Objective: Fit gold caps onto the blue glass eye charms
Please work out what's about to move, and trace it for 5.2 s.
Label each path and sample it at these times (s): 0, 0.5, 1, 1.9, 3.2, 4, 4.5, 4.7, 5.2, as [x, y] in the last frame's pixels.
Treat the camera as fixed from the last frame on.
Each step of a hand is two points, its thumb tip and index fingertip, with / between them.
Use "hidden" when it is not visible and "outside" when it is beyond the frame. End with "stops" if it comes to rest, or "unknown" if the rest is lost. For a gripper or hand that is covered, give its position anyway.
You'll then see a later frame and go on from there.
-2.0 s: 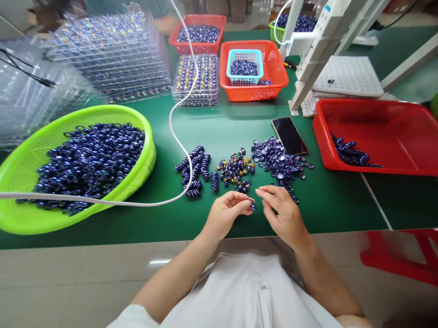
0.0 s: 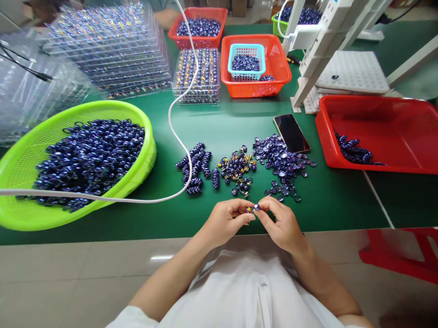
blue and gold eye charm: [253, 209] [254, 210] [249, 207] [248, 206] [248, 211] [251, 208] [256, 211] [255, 214] [265, 211]
left hand: [256, 216]/[257, 209] [252, 214]/[260, 202] [247, 210]/[255, 198] [248, 209]/[253, 202] [248, 213]/[256, 210] [256, 214]/[254, 207] [252, 216]/[255, 211] [251, 218]/[256, 214] [251, 215]/[250, 207]
right hand: [258, 211]/[257, 215] [255, 216]/[253, 201] [252, 210]/[250, 208] [255, 209]/[252, 206] [255, 210]/[254, 212] [258, 210]/[257, 211] [256, 213]/[256, 217] [256, 214]/[259, 219] [261, 211]/[260, 215]

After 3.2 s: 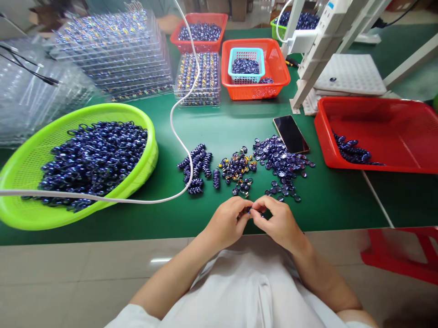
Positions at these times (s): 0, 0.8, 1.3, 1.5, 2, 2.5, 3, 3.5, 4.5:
blue and gold eye charm: [248, 210] [251, 208] [256, 211] [255, 213] [265, 210] [257, 203] stops
right hand: [255, 210]/[254, 212] [258, 209]/[257, 210] [256, 212]/[257, 216] [256, 214]/[259, 219] [262, 211]/[260, 214] [260, 220]/[256, 216] [258, 215]/[254, 215] [256, 210]/[254, 214] [256, 209]/[251, 209]

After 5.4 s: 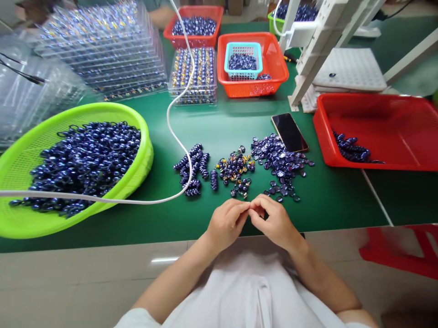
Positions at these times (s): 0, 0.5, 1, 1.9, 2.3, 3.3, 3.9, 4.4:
right hand: [253, 211]/[252, 215] [262, 206]/[260, 210] outside [273, 213]/[265, 212] [260, 212]/[253, 213] [257, 207]/[254, 203] [264, 206]/[261, 209] [254, 206]/[255, 211]

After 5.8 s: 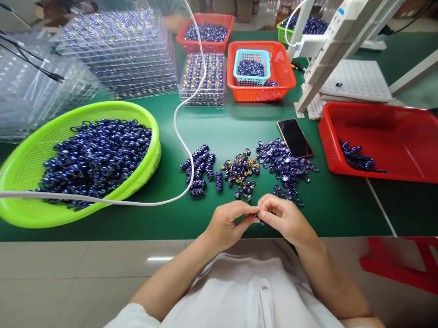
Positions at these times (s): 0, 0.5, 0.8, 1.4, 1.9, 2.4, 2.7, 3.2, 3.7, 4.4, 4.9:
blue and gold eye charm: [259, 217] [258, 217] [257, 211] [256, 215] [255, 218] [253, 209] [254, 210] [254, 214] [261, 211] [260, 216] [261, 216]
left hand: [257, 218]/[262, 213] [256, 217]/[262, 212] [258, 216]/[259, 212] [256, 217]/[261, 213] [256, 219]/[262, 214] [254, 207]/[252, 202] [254, 208]/[252, 205] [253, 210]/[252, 207] [262, 210]/[260, 204] [260, 217]/[263, 212] [260, 216]/[263, 211]
right hand: [260, 212]/[265, 220] [259, 209]/[263, 217] [261, 211]/[265, 219] [260, 213]/[265, 220] [259, 214]/[265, 220] [260, 209]/[259, 209] [264, 213]/[262, 211] [261, 221]/[258, 216] [267, 209]/[264, 210] [263, 214]/[265, 218] [265, 213]/[264, 216]

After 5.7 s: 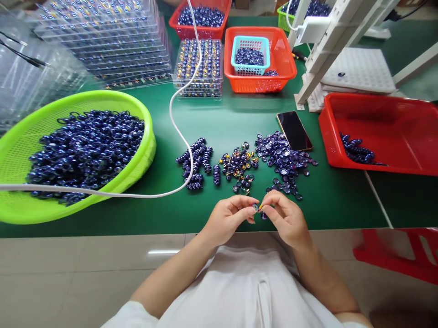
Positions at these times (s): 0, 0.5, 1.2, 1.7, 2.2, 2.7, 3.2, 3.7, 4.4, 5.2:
left hand: [259, 210]/[259, 205] [258, 212]/[262, 205] [257, 208]/[260, 204] [254, 203]/[255, 200] [254, 203]/[256, 201] [253, 208]/[259, 205] [251, 213]/[261, 203] [250, 211]/[259, 204] [252, 208]/[255, 204] [253, 211]/[258, 208]
right hand: [266, 206]/[264, 209] [263, 209]/[261, 211] [261, 205]/[259, 205] [265, 214]/[255, 209] stops

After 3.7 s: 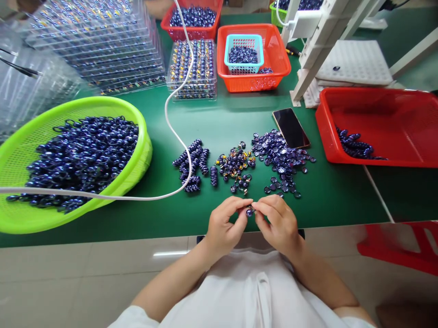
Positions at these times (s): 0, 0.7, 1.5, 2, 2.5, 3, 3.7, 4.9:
blue and gold eye charm: [250, 211] [252, 210] [255, 210] [241, 194] [245, 200] [246, 196] [243, 197] [246, 200]
left hand: [247, 211]/[256, 204] [250, 209]/[252, 204] [251, 211]/[255, 209] [243, 193]/[243, 186] [245, 198]/[246, 193] [246, 195]/[245, 191] [244, 195]/[243, 190] [246, 199]/[245, 193]
right hand: [258, 211]/[251, 207] [258, 206]/[254, 207] [258, 207]/[255, 209] [275, 179]/[272, 182] [260, 199]/[254, 199] [256, 198]/[248, 191] [255, 203]/[254, 200] [257, 201]/[257, 199]

